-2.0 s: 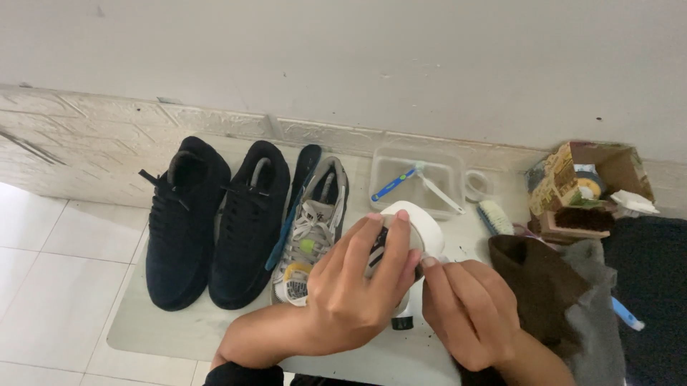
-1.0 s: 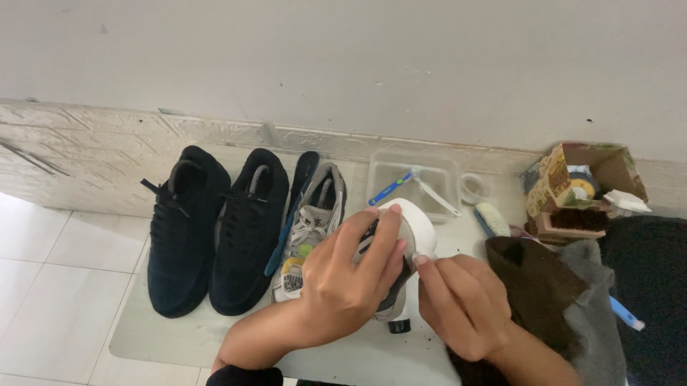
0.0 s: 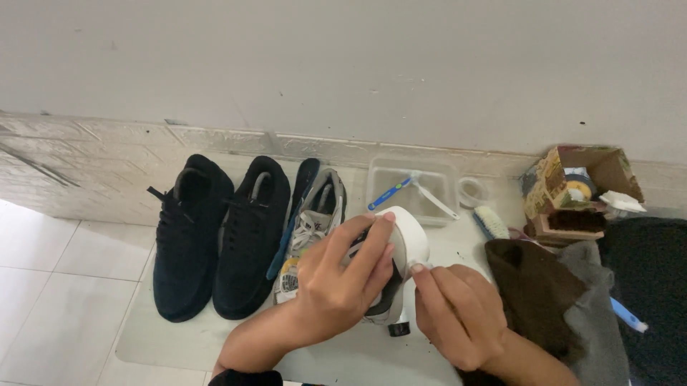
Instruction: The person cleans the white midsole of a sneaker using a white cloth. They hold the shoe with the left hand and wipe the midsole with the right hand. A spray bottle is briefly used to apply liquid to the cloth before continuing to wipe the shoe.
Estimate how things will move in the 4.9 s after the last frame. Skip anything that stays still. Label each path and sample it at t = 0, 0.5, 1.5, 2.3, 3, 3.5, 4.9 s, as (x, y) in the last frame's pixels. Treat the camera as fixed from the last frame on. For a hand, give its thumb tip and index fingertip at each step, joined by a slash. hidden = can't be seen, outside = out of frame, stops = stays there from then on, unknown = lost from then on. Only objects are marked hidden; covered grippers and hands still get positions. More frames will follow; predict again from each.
white sneaker with black swoosh: (386, 259) (386, 263) (387, 267) (371, 257) (368, 253) (378, 246) (384, 237)
small white cloth: (419, 266) (419, 253) (412, 250) (455, 276) (451, 246) (410, 245) (405, 260)
left hand: (385, 246)/(390, 219) (388, 255)/(391, 225) (383, 244)/(394, 223) (389, 215)/(387, 193) (388, 213)/(380, 186) (401, 216)/(386, 183) (402, 218)/(382, 193)
right hand: (421, 279)/(419, 270) (430, 265)/(422, 257) (425, 263)/(416, 253) (450, 258)/(444, 256) (443, 230)/(461, 235) (418, 251)/(414, 244) (408, 267)/(409, 262)

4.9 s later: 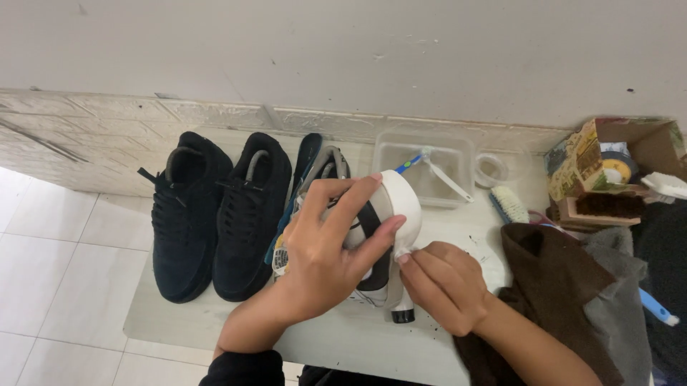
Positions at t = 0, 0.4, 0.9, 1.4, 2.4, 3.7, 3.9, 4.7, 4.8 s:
left hand: (398, 212)/(375, 182) (399, 214)/(376, 182) (402, 215)/(379, 183) (398, 214)/(377, 183) (388, 224)/(383, 194) stops

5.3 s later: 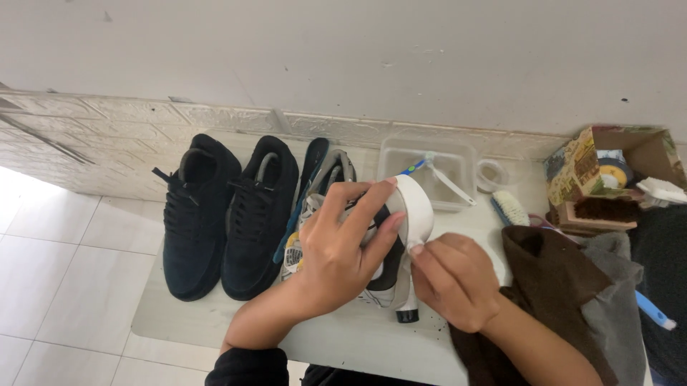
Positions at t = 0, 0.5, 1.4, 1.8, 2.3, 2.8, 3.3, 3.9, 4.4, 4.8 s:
white sneaker with black swoosh: (389, 238) (376, 237) (370, 226) (368, 226) (367, 214) (365, 201) (364, 198) (361, 206) (356, 207) (359, 200)
small white cloth: (415, 246) (405, 272) (465, 235) (458, 235) (443, 252) (423, 243) (411, 225) stops
black spray bottle with white label: (407, 303) (407, 303) (407, 303) (407, 303) (407, 303) (407, 303) (407, 303) (398, 256) (421, 250) (438, 235)
left hand: (395, 211)/(392, 186) (379, 184)/(383, 167) (392, 210)/(381, 154) (391, 205)/(379, 151) (384, 195)/(376, 144) (382, 194)/(370, 144) (382, 192)/(370, 141) (381, 192)/(373, 142) (377, 192)/(367, 140) (378, 188)/(366, 139)
right hand: (417, 252)/(418, 248) (401, 266)/(397, 262) (456, 223)/(454, 218) (449, 224)/(445, 219) (448, 249)/(436, 256) (440, 246)/(431, 249) (425, 248)/(416, 235) (404, 286)/(399, 240) (467, 280)/(428, 247) (457, 246)/(436, 229)

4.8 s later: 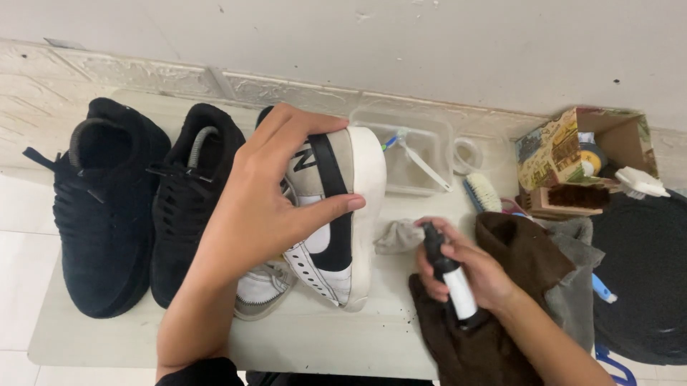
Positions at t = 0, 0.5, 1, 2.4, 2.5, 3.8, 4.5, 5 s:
white sneaker with black swoosh: (337, 214) (340, 212) (339, 215) (340, 219) (342, 220) (338, 243) (339, 258) (347, 257)
small white cloth: (398, 236) (398, 236) (398, 236) (398, 236) (398, 236) (409, 273) (401, 280) (382, 270)
black spray bottle with white label: (452, 279) (430, 262) (430, 260) (484, 227) (491, 201) (474, 201) stops
left hand: (361, 199)/(346, 130) (364, 199)/(348, 131) (365, 202)/(346, 132) (365, 206)/(348, 139) (369, 208)/(351, 140) (370, 227)/(354, 152) (372, 239)/(356, 162) (379, 227)/(365, 165)
right hand: (443, 250)/(417, 227) (425, 270)/(415, 238) (423, 264)/(418, 240) (479, 227)/(502, 194) (489, 201)/(521, 185) (435, 278)/(433, 274) (385, 252)/(395, 248) (384, 258)/(381, 258)

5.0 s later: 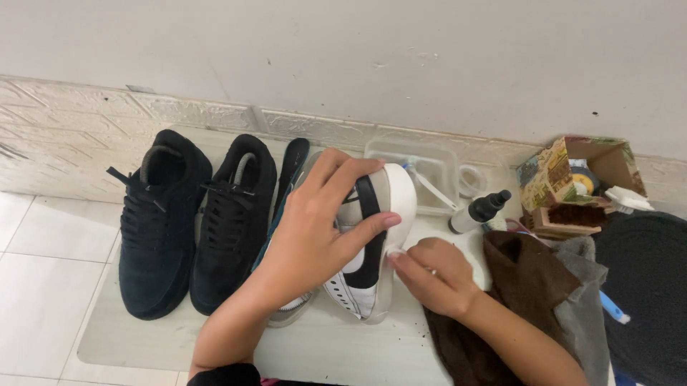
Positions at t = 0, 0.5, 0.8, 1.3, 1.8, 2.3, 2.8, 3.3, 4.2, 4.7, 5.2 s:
white sneaker with black swoosh: (369, 240) (375, 240) (376, 237) (385, 235) (388, 235) (390, 239) (393, 242) (390, 244) (389, 246) (382, 246) (379, 241)
small white cloth: (397, 253) (404, 250) (398, 255) (407, 253) (406, 254) (408, 256) (411, 259) (411, 263) (437, 272) (421, 266) (417, 252)
left hand: (395, 215)/(383, 169) (401, 222)/(386, 176) (403, 222)/(384, 179) (413, 230)/(390, 186) (410, 228)/(393, 187) (394, 265)/(397, 187) (397, 265)/(404, 190) (384, 228)/(401, 192) (386, 234)/(399, 193) (412, 265)/(390, 198) (404, 232)/(388, 184)
right hand: (398, 256)/(396, 253) (403, 255)/(402, 252) (410, 266)/(403, 262) (410, 264)/(412, 269) (413, 266)/(410, 268) (418, 272)/(416, 266) (417, 277)/(414, 269) (418, 273)/(411, 273) (452, 288)/(457, 276) (415, 278)/(420, 269) (415, 267)/(412, 259)

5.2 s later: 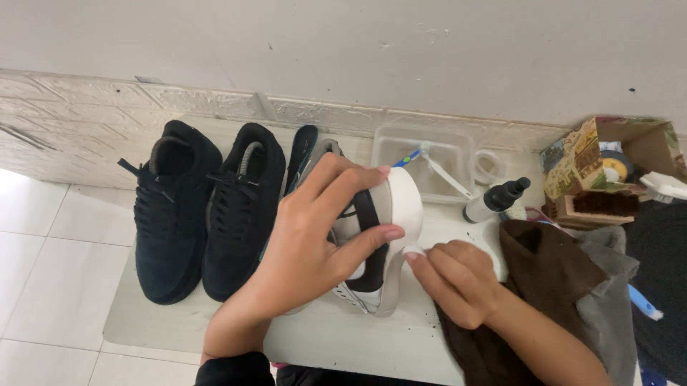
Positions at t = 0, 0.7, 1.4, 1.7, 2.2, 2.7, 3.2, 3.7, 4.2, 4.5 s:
white sneaker with black swoosh: (376, 238) (381, 240) (384, 240) (384, 242) (391, 248) (384, 245) stops
small white cloth: (413, 252) (417, 252) (415, 256) (416, 259) (421, 262) (424, 260) (429, 252) (430, 255) (424, 258) (425, 259)
left hand: (402, 229)/(386, 177) (407, 231)/(389, 182) (408, 233)/(396, 185) (409, 234)/(397, 186) (409, 242)/(397, 192) (409, 242)/(392, 193) stops
right hand: (419, 262)/(416, 254) (423, 259)/(419, 255) (425, 264)/(419, 257) (424, 266)/(420, 262) (423, 273)/(423, 266) (428, 266)/(429, 260) (436, 255)/(435, 253) (435, 255)/(434, 255) (430, 267)/(429, 261) (431, 263)/(430, 260)

